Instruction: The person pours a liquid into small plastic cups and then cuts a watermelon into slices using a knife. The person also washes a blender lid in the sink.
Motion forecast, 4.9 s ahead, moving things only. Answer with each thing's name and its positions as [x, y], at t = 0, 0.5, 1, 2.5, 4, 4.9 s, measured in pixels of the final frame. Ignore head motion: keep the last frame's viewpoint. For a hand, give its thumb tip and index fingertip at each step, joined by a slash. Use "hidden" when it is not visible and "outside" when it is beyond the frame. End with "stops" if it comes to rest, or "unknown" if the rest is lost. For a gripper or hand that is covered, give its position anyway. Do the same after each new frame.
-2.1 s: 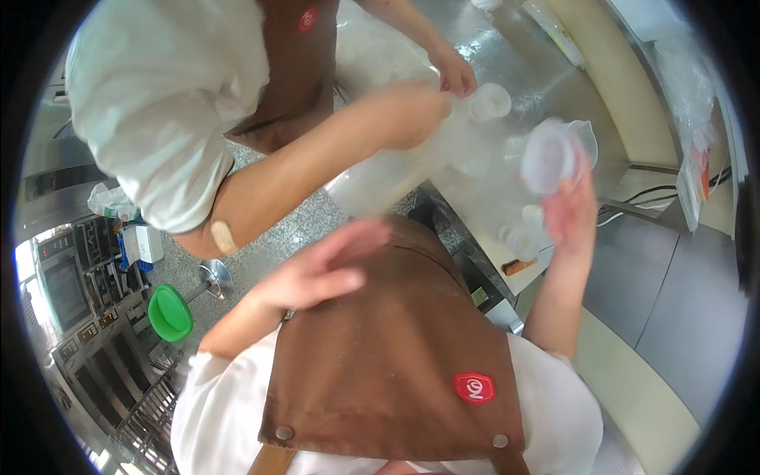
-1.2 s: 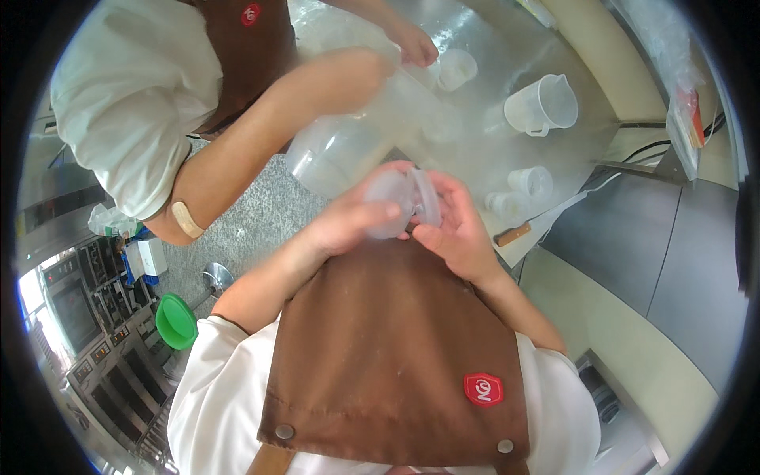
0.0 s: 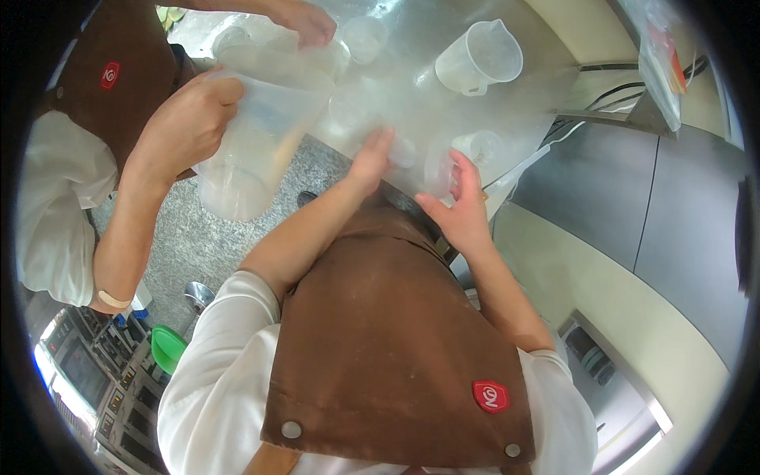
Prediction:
clear plastic cup lid: [438, 173] [432, 177] [362, 195] [285, 209] [310, 74] [298, 98]
left hand: [389, 131]/[386, 130] [407, 155]/[396, 141] [348, 186]/[356, 169] [263, 213]/[262, 182] [301, 86]/[306, 83] [297, 118]/[292, 94]
right hand: [422, 198]/[453, 153] [425, 201]/[446, 151] [371, 200]/[372, 175] [280, 207]/[279, 197] [312, 88]/[311, 46] [300, 109]/[294, 76]

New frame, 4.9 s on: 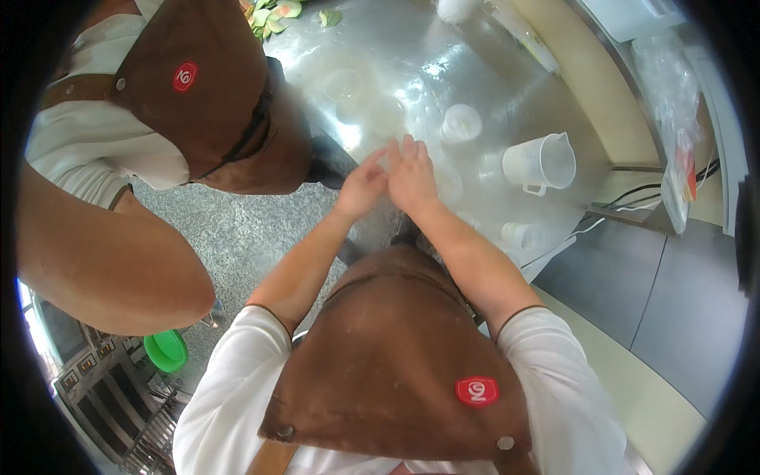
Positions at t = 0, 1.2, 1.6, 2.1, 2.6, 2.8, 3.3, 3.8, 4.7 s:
left hand: [387, 178]/[385, 153] [398, 185]/[397, 154] [395, 186]/[393, 159] [396, 182]/[394, 149] [397, 181]/[394, 147] [396, 181]/[393, 148] [393, 177]/[391, 146] [397, 175]/[392, 154] [422, 235]/[420, 222]
right hand: [392, 171]/[394, 139] [403, 174]/[408, 145] [403, 173]/[410, 145] [403, 175]/[414, 144] [407, 173]/[414, 141] [408, 171]/[411, 138] [405, 176]/[406, 139] [404, 175]/[406, 144] [500, 152]/[514, 141]

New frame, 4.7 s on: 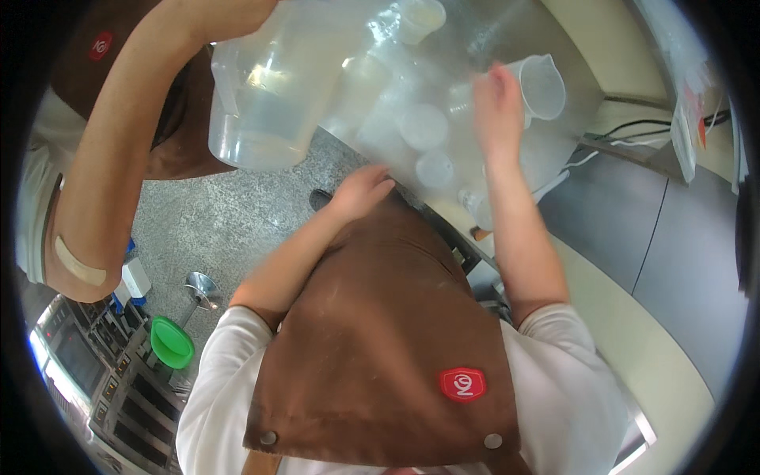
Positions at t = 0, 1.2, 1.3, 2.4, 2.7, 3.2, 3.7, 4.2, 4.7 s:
stack of clear plastic lids: [435, 170] [428, 187] [426, 188] [443, 168] stops
clear plastic cup lid: hidden hidden hidden [401, 212] [416, 206] [466, 194] [417, 212] [411, 228] [412, 234]
left hand: [389, 184]/[387, 168] [404, 193]/[401, 184] [402, 194]/[400, 185] [394, 190]/[398, 191] [404, 186]/[409, 185] [417, 168]/[414, 161] [412, 194]/[412, 202] [392, 197]/[397, 208] [395, 221]/[400, 217]
right hand: [470, 80]/[488, 67] [437, 199]/[450, 183] [436, 198]/[447, 182] [396, 220]/[406, 187] [408, 217]/[423, 183] [455, 203]/[483, 172] [415, 219]/[427, 187] [410, 228]/[416, 214] [409, 234]/[414, 219]

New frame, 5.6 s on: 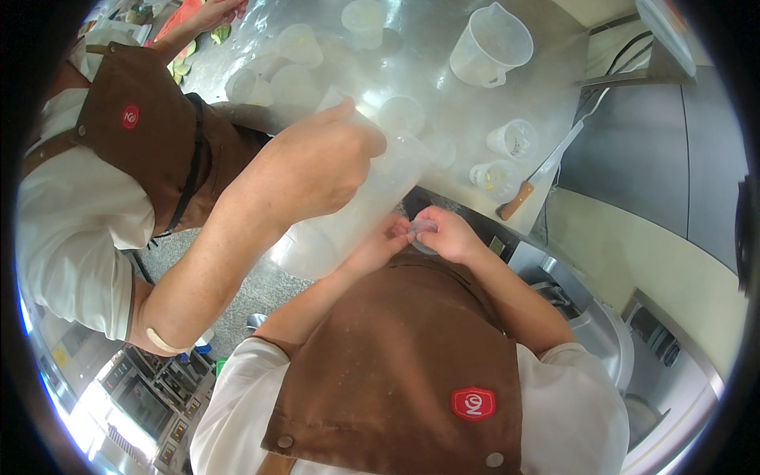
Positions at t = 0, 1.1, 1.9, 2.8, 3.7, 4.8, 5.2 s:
stack of clear plastic lids: [439, 151] hidden hidden hidden hidden [429, 145] [425, 141]
clear plastic cup lid: [423, 235] [417, 224] [490, 156] [390, 121] [384, 116] [368, 68] [363, 52]
left hand: [410, 238]/[409, 226] [410, 234]/[409, 220] [413, 238]/[413, 218] [381, 125]/[382, 115] [383, 131]/[379, 107] [408, 157]/[409, 159] [344, 154]/[350, 159]
right hand: [420, 235]/[419, 223] [421, 238]/[418, 207] [491, 144]/[496, 109] [391, 136]/[393, 96] [392, 133]/[382, 97] [434, 160]/[450, 126] [389, 152]/[394, 152]

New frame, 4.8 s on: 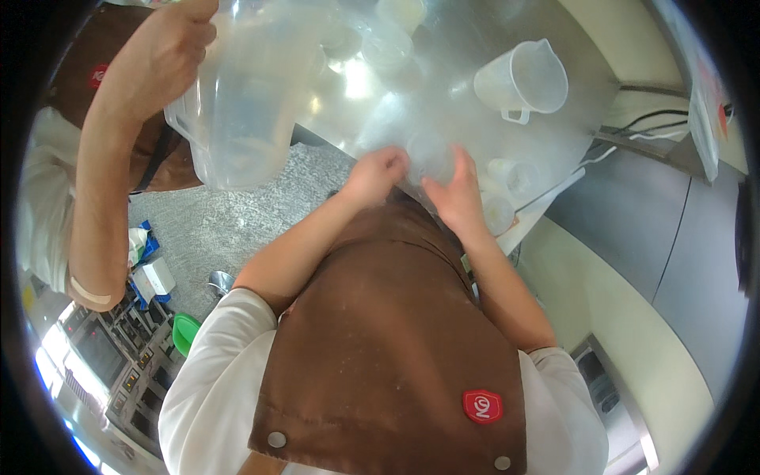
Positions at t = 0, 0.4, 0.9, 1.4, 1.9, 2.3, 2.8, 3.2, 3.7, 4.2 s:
stack of clear plastic lids: [429, 159] [426, 154] [422, 148] [422, 148] [422, 148] hidden hidden hidden [422, 146] [350, 171]
clear plastic cup lid: [389, 66] [388, 47] stops
clear plastic cup lid: hidden [381, 170] [358, 197] [324, 209] [290, 127] [283, 68] [289, 83] [292, 82] [346, 77] [344, 77]
small clear plastic cup: hidden [303, 71] [303, 71] [303, 71] [303, 71] [303, 71] [305, 92] [303, 92] [350, 84] [347, 84]
left hand: [404, 165]/[404, 166] [340, 150]/[345, 157] [349, 195]/[351, 183] [332, 211]/[336, 202] [303, 154]/[314, 140] [292, 95]/[295, 86] [310, 108]/[304, 84] [310, 106]/[305, 82] [338, 98]/[333, 75] [357, 147]/[363, 141]
right hand: [430, 177]/[456, 146] [387, 162]/[392, 163] [366, 192]/[368, 186] [335, 210]/[341, 191] [315, 153]/[321, 104] [295, 84]/[303, 44] [312, 105]/[303, 67] [314, 106]/[301, 67] [415, 168]/[441, 137] [361, 192]/[364, 152]

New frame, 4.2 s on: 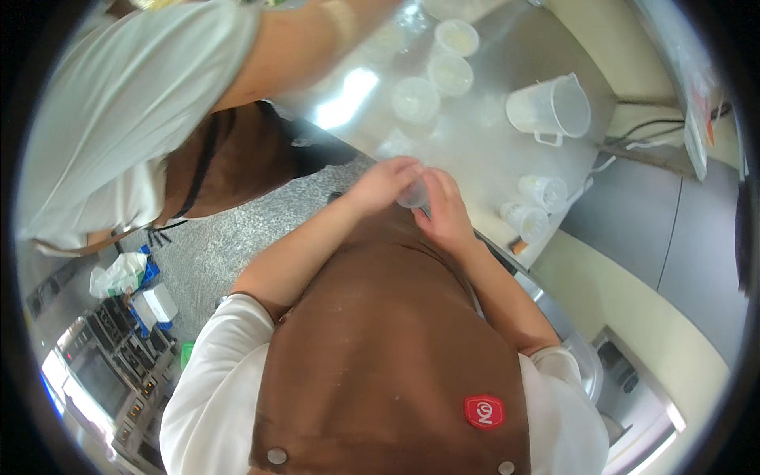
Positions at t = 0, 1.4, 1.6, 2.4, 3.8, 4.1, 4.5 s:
stack of clear plastic lids: [412, 190] [413, 196] [414, 189] [385, 42] [392, 40] stops
left hand: [413, 167]/[414, 160] [386, 194]/[383, 184] [391, 187]/[391, 172] [364, 54]/[356, 46] [314, 135]/[303, 121] [315, 175]/[312, 164] [334, 177]/[330, 166]
right hand: [418, 210]/[425, 172] [410, 190]/[406, 191] [412, 184]/[408, 182] [387, 65]/[392, 19] [454, 42]/[468, 14] [567, 167]/[568, 164] [546, 198]/[546, 196]

